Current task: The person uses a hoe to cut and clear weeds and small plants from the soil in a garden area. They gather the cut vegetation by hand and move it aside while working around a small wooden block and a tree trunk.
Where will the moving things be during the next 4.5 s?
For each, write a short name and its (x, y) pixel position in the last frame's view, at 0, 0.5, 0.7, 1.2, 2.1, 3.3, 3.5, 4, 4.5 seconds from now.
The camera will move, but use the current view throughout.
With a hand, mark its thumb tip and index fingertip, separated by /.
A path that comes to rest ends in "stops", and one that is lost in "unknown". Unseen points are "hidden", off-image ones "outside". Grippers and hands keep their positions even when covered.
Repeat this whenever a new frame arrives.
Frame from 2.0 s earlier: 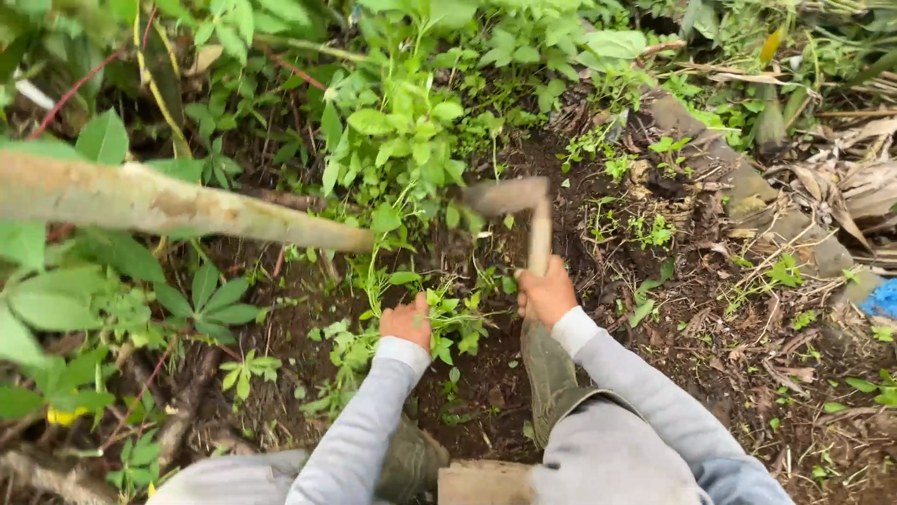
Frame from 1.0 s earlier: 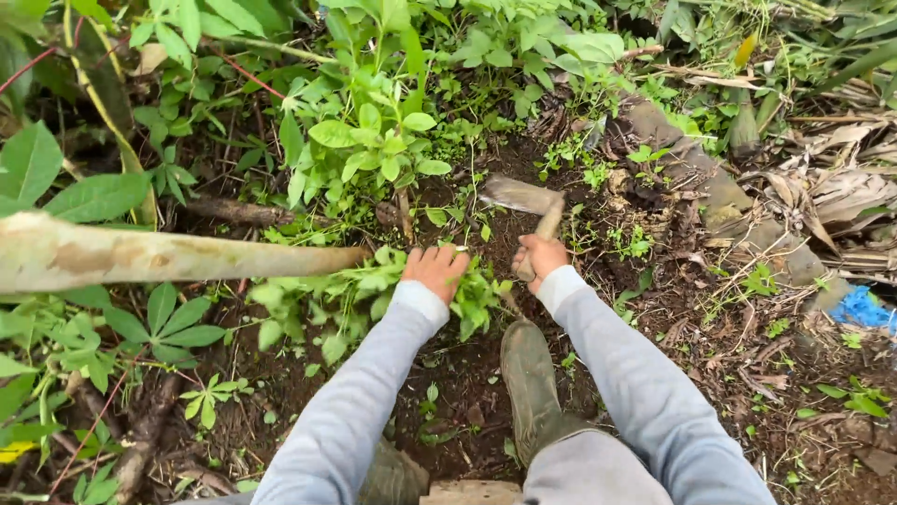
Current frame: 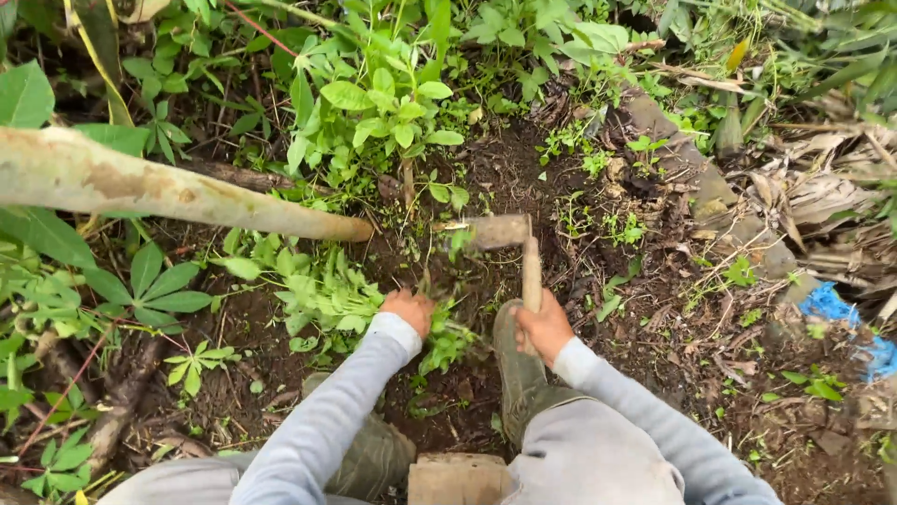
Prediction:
short hoe with wooden handle: (530, 250) (527, 265) (542, 266) (489, 266) (449, 274) (62, 302) (47, 300) (97, 263) (70, 284)
bunch of leafy green weeds: (357, 306) (338, 320) (345, 319) (340, 332) (301, 366) (125, 484) (145, 462) (124, 408) (104, 427)
left hand: (428, 317)/(419, 316) (415, 325)/(425, 295) (426, 328)/(442, 285) (407, 331)/(426, 310) (358, 351)/(357, 348) (100, 449)/(100, 446) (138, 413)/(143, 403) (155, 327)/(155, 313) (158, 363)/(161, 355)
right hand: (513, 310)/(521, 302) (518, 321)/(524, 315) (530, 331)/(534, 321) (507, 339)/(516, 321) (479, 339)/(484, 318) (154, 350)/(162, 308) (130, 347)/(137, 303) (133, 301)/(148, 269) (84, 321)/(105, 309)

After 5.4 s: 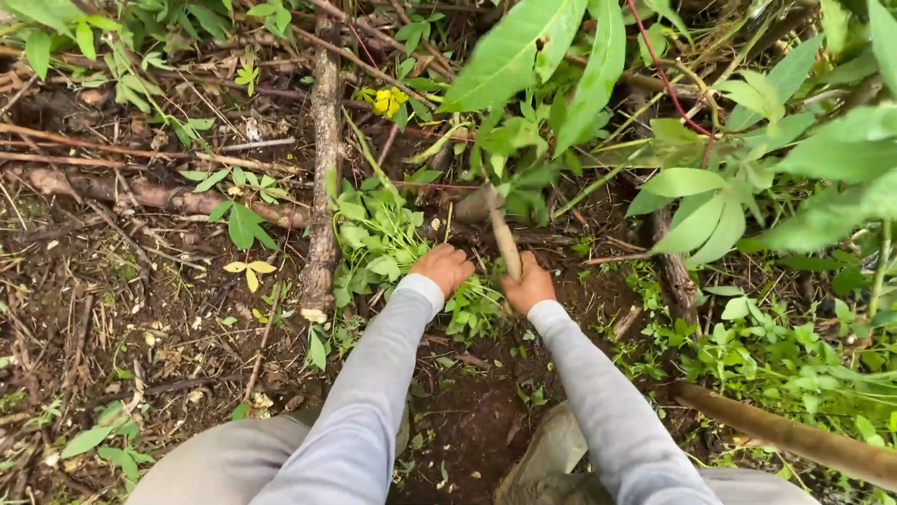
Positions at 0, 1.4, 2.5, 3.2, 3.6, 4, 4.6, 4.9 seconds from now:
short hoe with wooden handle: (500, 227) (557, 365) (442, 386) (434, 311) (434, 302) (424, 324) (445, 323) (461, 341)
bunch of leafy green weeds: (399, 260) (344, 414) (297, 435) outside stops
left hand: (463, 271)/(465, 273) (398, 420)/(403, 404) (365, 428)/(390, 368) (469, 472)/(453, 457) (499, 504)/outside (534, 495)/(532, 487) outside (376, 472)/(391, 402)
right hand: (501, 276)/(511, 261) (498, 383)/(512, 381) (440, 454)/(448, 436) (426, 367)/(445, 349) (425, 356)/(445, 341) (437, 371)/(444, 365) (428, 365)/(443, 347) (435, 391)/(452, 383)

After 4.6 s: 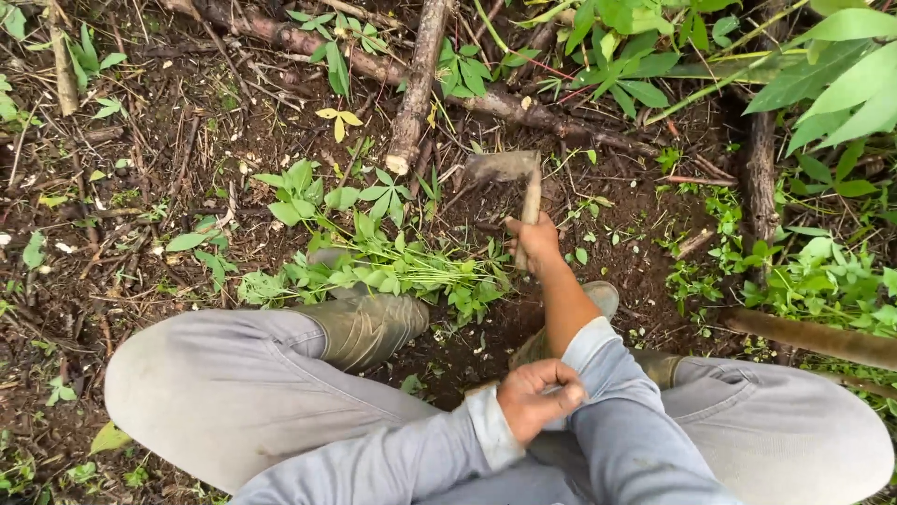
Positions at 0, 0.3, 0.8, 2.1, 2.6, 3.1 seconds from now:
short hoe with wooden handle: (531, 189) (545, 206) (498, 197) (478, 223) (453, 268) (442, 301)
bunch of leafy green weeds: (392, 269) (392, 269) (325, 262) (300, 300) (304, 311) (311, 307)
left hand: (582, 385)/(580, 385) (446, 301)/(471, 244) (376, 265)/(393, 247) (378, 305)/(392, 288) (373, 314)/(410, 283) (368, 308)/(425, 274)
right hand: (507, 224)/(521, 215) (510, 248)/(526, 246) (464, 246)/(479, 246) (440, 256)/(449, 251) (447, 304)/(453, 294) (425, 342)/(436, 326)

